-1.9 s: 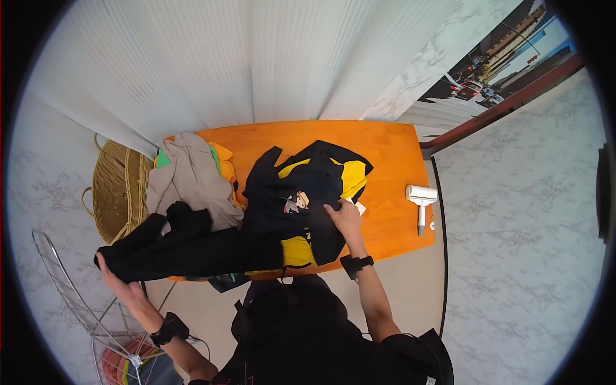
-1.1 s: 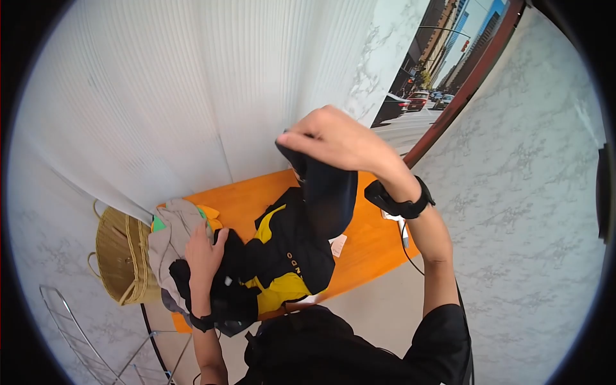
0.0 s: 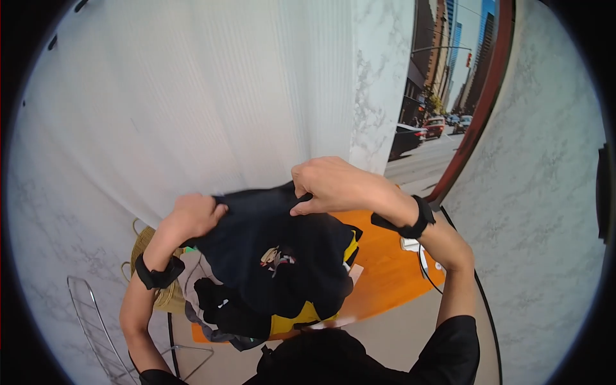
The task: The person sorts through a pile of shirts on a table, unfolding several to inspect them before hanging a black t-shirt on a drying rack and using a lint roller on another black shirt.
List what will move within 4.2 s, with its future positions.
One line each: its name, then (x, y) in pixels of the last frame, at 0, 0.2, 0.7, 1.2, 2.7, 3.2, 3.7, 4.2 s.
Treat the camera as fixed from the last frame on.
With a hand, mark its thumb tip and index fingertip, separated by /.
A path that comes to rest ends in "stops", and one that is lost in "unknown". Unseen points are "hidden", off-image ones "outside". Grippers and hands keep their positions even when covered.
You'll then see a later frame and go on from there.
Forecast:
navy shirt with cartoon print: (269, 243) (230, 213) (226, 216) (267, 191) (366, 223) (383, 215) (392, 212) (392, 212)
black t-shirt with white number 7: (226, 308) (226, 308) (226, 308) (226, 308) (226, 308) (226, 308) (238, 297) (261, 293)
left hand: (225, 209)/(206, 213) (177, 173)/(162, 174) (144, 165)/(139, 166) (181, 163)/(171, 179) (234, 324)/(226, 321) (232, 330)/(226, 328) (228, 312)/(222, 307) (291, 319)/(283, 311)
right hand: (294, 207)/(317, 194) (275, 231)/(288, 223) (260, 224)/(273, 213) (312, 115)/(328, 117) (359, 226)/(368, 205) (380, 216)/(382, 209) (311, 277)/(313, 271) (268, 272)/(281, 273)

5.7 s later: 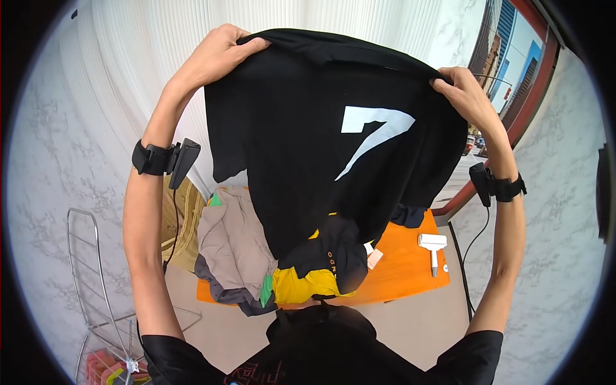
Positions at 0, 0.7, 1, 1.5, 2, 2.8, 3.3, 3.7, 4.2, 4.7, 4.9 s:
black t-shirt with white number 7: (332, 140) (344, 160) (346, 163) (319, 147) (272, 165) (170, 184) (205, 220) (243, 245) (256, 238) (249, 242) (246, 239)
left hand: (265, 44)/(251, 58) (254, 111)/(241, 114) (257, 107)/(248, 107) (142, 73)/(140, 67) (86, 91)/(84, 80) (96, 102)/(89, 98) (59, 92)/(46, 124) (195, 188)/(188, 195) (221, 197)/(211, 205) (215, 188)/(201, 199) (220, 188)/(203, 199)
right hand: (434, 81)/(438, 82) (422, 88)/(449, 99) (425, 100)/(443, 112) (413, 128)/(430, 133) (373, 132)/(379, 142) (313, 220)/(304, 205) (276, 231)/(255, 192) (273, 259)/(280, 265) (268, 244)/(275, 228) (264, 224)/(267, 220) (235, 221)/(244, 209)

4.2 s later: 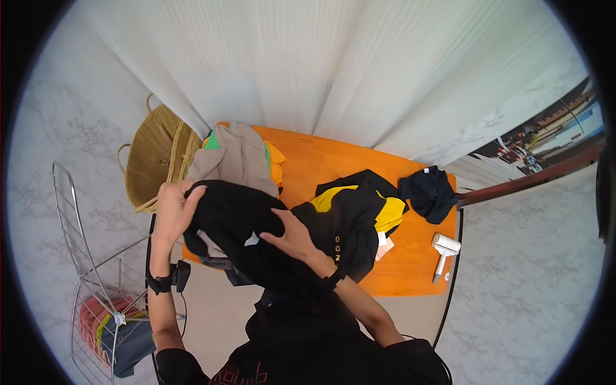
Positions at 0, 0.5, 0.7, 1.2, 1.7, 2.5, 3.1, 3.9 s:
black t-shirt with white number 7: (250, 231) (238, 238) (233, 245) (258, 224) (266, 213) (273, 228) (273, 241) (246, 249)
left hand: (203, 186)/(188, 196) (192, 177)/(174, 190) (199, 179)/(175, 192) (182, 185)/(177, 185) (183, 136)/(168, 150) (149, 128)/(150, 137) (157, 152)/(133, 148) (161, 186)/(160, 183)
right hand: (265, 233)/(278, 210) (264, 205)/(269, 200) (223, 213)/(237, 194) (299, 149)/(297, 145) (345, 130)/(348, 139) (354, 150)/(356, 158) (296, 153)/(306, 153) (297, 221)/(301, 214)

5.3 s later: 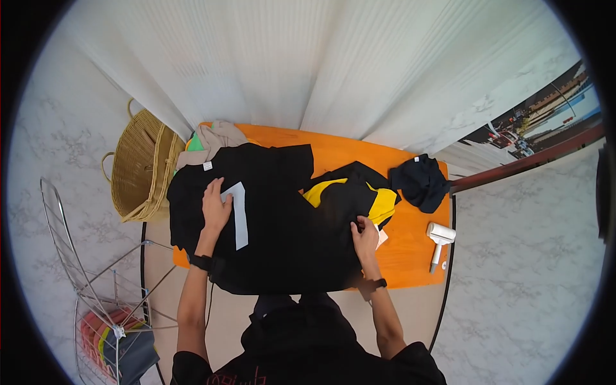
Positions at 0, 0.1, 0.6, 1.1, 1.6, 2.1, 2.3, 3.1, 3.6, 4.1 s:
black t-shirt with white number 7: (250, 217) (267, 307) stops
black t-shirt with gold taekwondo print: (345, 207) (345, 207) (341, 213) (355, 208) (393, 171) (347, 144) (320, 129) (287, 195) (314, 232) (288, 205)
left hand: (228, 196)/(219, 177) (247, 190)/(242, 178) (268, 230)/(274, 215) (341, 210)/(332, 174) (392, 141)/(391, 144) (458, 30)/(445, 60) (463, 24)/(449, 59) (172, 144)/(136, 106) (343, 227)/(340, 213) (326, 201)/(315, 197)
right hand: (353, 224)/(360, 218) (355, 226)/(366, 220) (370, 214)/(369, 215) (420, 204)/(412, 198) (520, 183)/(513, 187) (447, 156)/(458, 146) (371, 198)/(413, 164) (366, 191)/(368, 205) (358, 228)/(348, 219) (358, 213)/(331, 229)

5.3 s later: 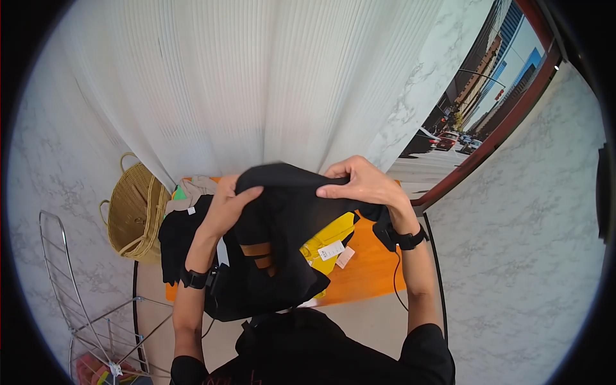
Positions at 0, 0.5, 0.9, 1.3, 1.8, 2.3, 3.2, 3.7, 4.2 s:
black t-shirt with gold taekwondo print: (279, 217) (241, 210) (200, 220) (149, 197) (225, 243) (253, 262) (267, 264) (273, 271) (262, 292)
left hand: (259, 188)/(266, 184) (206, 176)/(212, 176) (127, 208)/(126, 202) unknown
right hand: (321, 190)/(344, 193) (298, 180)/(295, 166) (260, 161)/(258, 159) (234, 26)/(215, 37) (263, 155)/(266, 153) (275, 194)/(279, 193) (268, 196)/(272, 195) (269, 184)/(267, 187) (229, 245)/(234, 223)

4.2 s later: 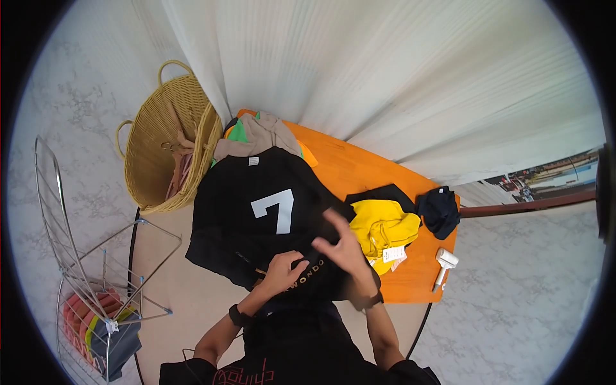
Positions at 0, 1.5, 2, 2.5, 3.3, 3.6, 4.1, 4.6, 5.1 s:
black t-shirt with white number 7: (269, 214) (278, 230) (278, 226) (299, 257) (466, 276) (510, 266) (527, 275) (491, 291) (462, 219)
black t-shirt with gold taekwondo print: (308, 274) (404, 223) (396, 220) stops
left hand: (306, 263)/(303, 261) (233, 180)/(221, 161) (223, 174)/(212, 176) (237, 206)/(217, 212) unknown
right hand: (317, 242)/(328, 214) (403, 236)/(404, 236) (394, 237)/(412, 227) (309, 208)/(318, 162) (552, 222)/(546, 207) (575, 224)/(569, 207) (588, 229)/(583, 210) (571, 273)/(544, 257) (529, 222)/(532, 211)

